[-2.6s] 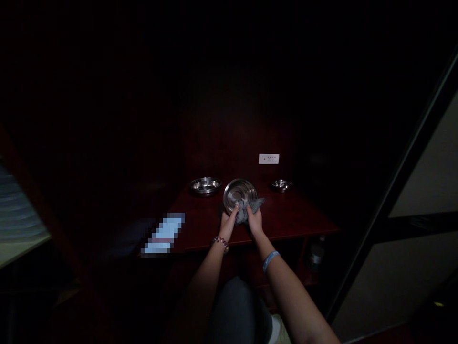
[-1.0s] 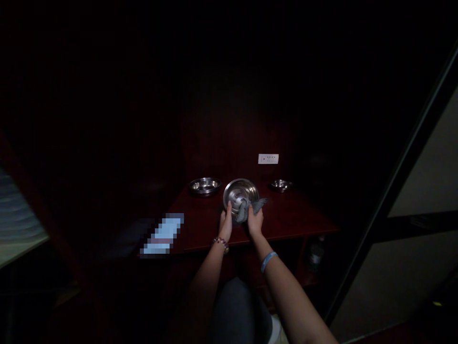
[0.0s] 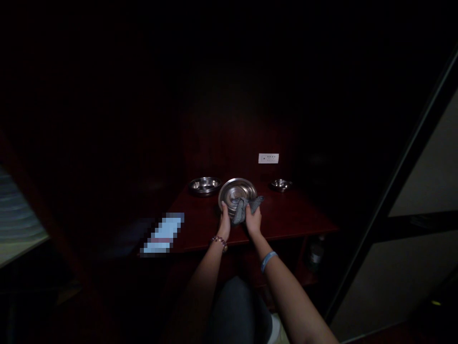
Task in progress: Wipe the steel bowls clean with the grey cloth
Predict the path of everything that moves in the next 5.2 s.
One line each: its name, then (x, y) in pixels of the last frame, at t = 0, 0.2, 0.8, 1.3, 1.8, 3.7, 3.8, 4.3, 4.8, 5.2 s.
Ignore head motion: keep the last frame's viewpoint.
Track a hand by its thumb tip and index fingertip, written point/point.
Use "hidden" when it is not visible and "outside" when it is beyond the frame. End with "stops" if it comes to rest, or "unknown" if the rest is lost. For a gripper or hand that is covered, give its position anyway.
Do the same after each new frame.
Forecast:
left hand: (223, 202)/(230, 200) (222, 202)/(229, 200) (230, 203)/(233, 201) (237, 208)/(233, 199) (233, 207)/(233, 203) unknown
right hand: (248, 205)/(249, 201) (248, 205)/(249, 201) (248, 206)/(249, 202) (251, 206)/(252, 203) (251, 206)/(253, 202) (250, 206)/(251, 202) (250, 206)/(252, 202) (253, 204)/(256, 200) (253, 205)/(257, 200) (255, 206)/(259, 203)

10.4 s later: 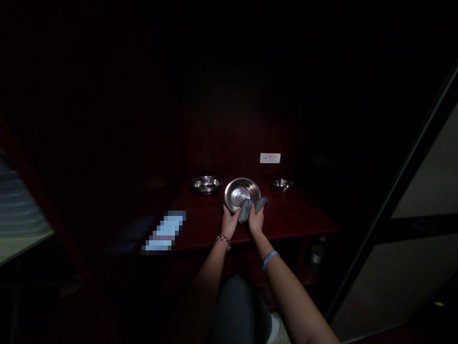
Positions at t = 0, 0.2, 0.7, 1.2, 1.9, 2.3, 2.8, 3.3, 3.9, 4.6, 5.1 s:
left hand: (241, 208)/(231, 200) (239, 207)/(231, 201) (237, 208)/(232, 202) (232, 205)/(227, 200) (233, 206)/(230, 202) (235, 208)/(231, 203) (228, 205)/(229, 203) (231, 204)/(231, 202) (234, 206)/(228, 200) (234, 208)/(231, 202) (228, 204)/(229, 201)
right hand: (253, 205)/(256, 201) (251, 206)/(255, 200) (246, 206)/(245, 207) (248, 205)/(247, 206) (247, 205)/(248, 206) (247, 207)/(248, 206) (250, 206)/(250, 204) stops

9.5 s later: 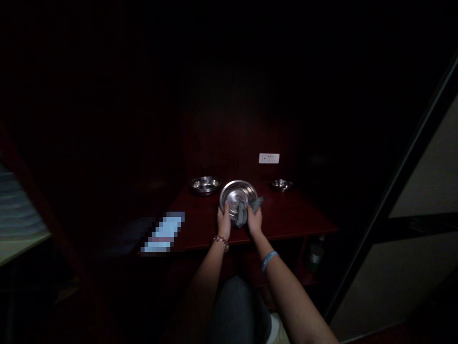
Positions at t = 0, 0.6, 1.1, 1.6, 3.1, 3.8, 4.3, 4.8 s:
left hand: (228, 202)/(228, 199) (237, 206)/(228, 199) (238, 208)/(231, 198) (231, 207)/(227, 198) (238, 208)/(233, 201) stops

